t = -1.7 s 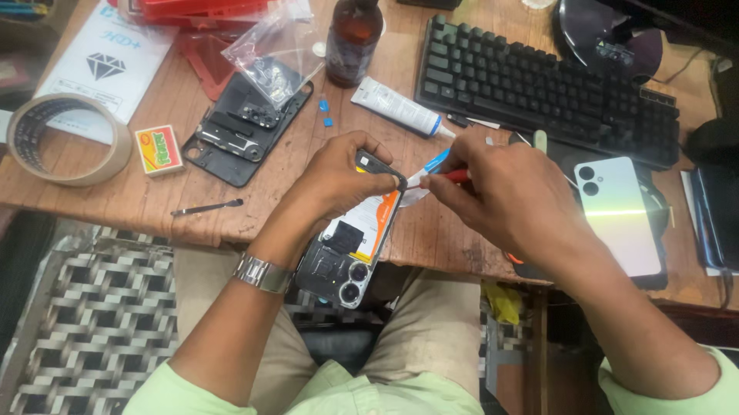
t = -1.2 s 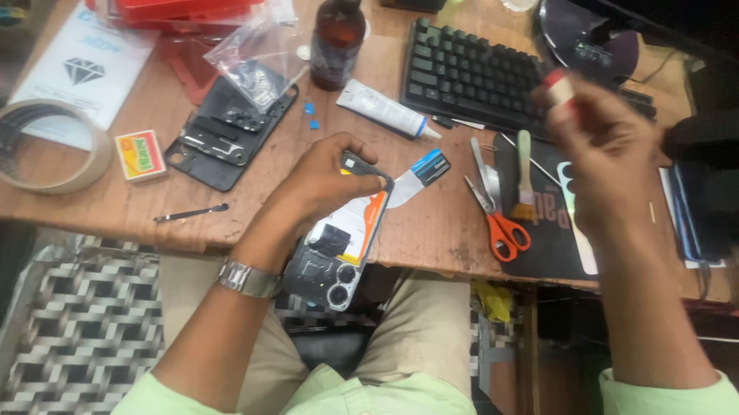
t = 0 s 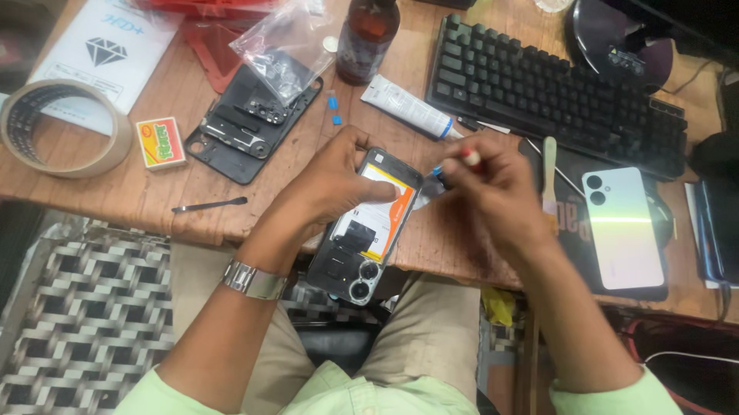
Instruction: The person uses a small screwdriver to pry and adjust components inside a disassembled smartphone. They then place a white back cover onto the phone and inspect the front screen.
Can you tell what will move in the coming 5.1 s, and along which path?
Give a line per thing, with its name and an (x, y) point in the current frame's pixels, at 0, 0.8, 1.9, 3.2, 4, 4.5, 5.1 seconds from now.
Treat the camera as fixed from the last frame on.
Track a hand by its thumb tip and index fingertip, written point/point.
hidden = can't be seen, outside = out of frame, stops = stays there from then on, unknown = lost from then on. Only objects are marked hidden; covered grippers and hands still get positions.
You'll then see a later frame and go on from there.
small red and white screwdriver: (464, 158) (421, 162) (426, 162) (430, 150) stops
right hand: (446, 166)/(448, 159) (401, 176)/(398, 168) (399, 176)/(397, 167) (391, 175)/(393, 157) (398, 174)/(401, 158) stops

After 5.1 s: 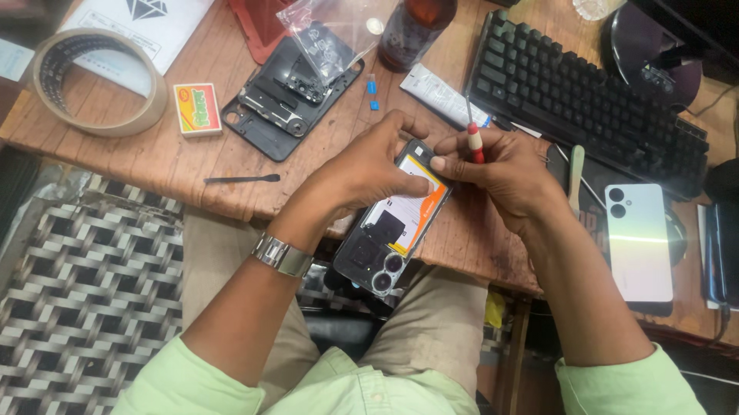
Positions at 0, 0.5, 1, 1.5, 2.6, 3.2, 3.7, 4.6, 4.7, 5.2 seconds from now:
small red and white screwdriver: (475, 138) (472, 139) (471, 139) (471, 139) (458, 178) (472, 156) (470, 167) (478, 158) (478, 156) (490, 150)
right hand: (441, 168)/(444, 149) (437, 165)/(441, 148) (438, 165)/(440, 147) (437, 166)/(440, 148) (441, 178)/(434, 164) (446, 163)/(444, 164) (445, 172)/(442, 167) (440, 177)/(440, 162) (440, 179)/(440, 165) (443, 174)/(449, 161)

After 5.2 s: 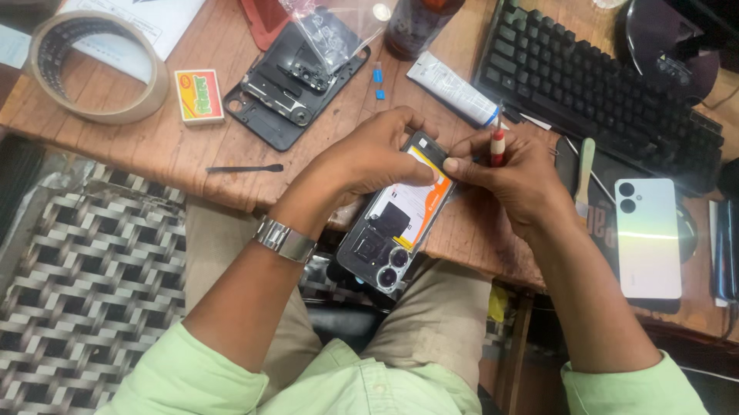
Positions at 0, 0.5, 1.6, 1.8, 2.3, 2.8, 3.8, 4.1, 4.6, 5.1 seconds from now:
small red and white screwdriver: (498, 145) (496, 140) (518, 168) (515, 166) (516, 167) (509, 155) (554, 159) (490, 178) (479, 179) (478, 152)
left hand: (429, 178)/(427, 136) (432, 171)/(432, 142) (435, 162)/(437, 145) (437, 161)/(439, 143) (436, 161)/(437, 145) stops
right hand: (449, 169)/(455, 156) (462, 159)/(458, 136) (505, 166)/(551, 146) (502, 167)/(545, 148) (499, 166)/(546, 148) (491, 164)/(534, 130) (541, 164)/(600, 124) (485, 192)/(479, 176) (467, 188)/(461, 161) (458, 158)/(462, 153)

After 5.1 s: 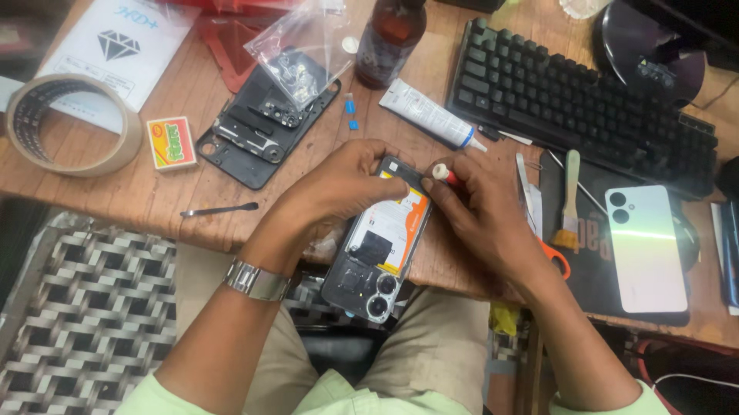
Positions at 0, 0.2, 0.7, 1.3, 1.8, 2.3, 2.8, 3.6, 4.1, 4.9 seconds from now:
opened smartphone with exposed battery: (378, 240) (376, 236) (379, 235) (386, 228) (385, 224) (390, 213) stops
small red and white screwdriver: (448, 176) (449, 173) (510, 195) (504, 233) (501, 247) (486, 265) (458, 246) (459, 244) (455, 245) (469, 290)
left hand: (407, 192)/(415, 171) (406, 190)/(416, 172) (409, 192)/(417, 169) (406, 180)/(407, 164) (401, 174)/(401, 156) (398, 163)/(399, 153) (395, 161)/(396, 150) stops
right hand: (428, 184)/(432, 177) (433, 182)/(447, 187) (481, 191)/(491, 191) (469, 228)/(485, 207) (464, 242)/(478, 215) (453, 267)/(469, 235) (441, 257)/(438, 191) (432, 252)/(440, 173) (434, 254)/(441, 171) (438, 269)/(441, 250)

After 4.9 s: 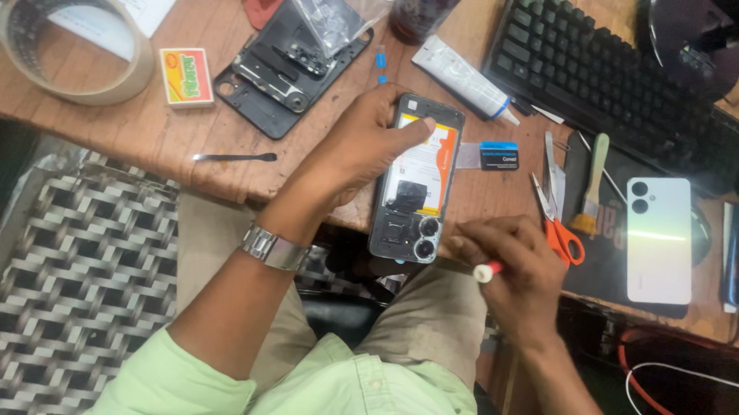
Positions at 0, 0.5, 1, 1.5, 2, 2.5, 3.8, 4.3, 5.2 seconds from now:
small red and white screwdriver: (492, 269) (476, 272) (477, 268) (506, 255) (552, 243) (527, 239) (514, 238) stops
right hand: (460, 243)/(467, 224) (455, 251)/(450, 222) (458, 253)/(444, 218) (467, 237)/(475, 206) (601, 233)/(562, 207) (504, 232)/(557, 232) (492, 238)/(544, 235) stops

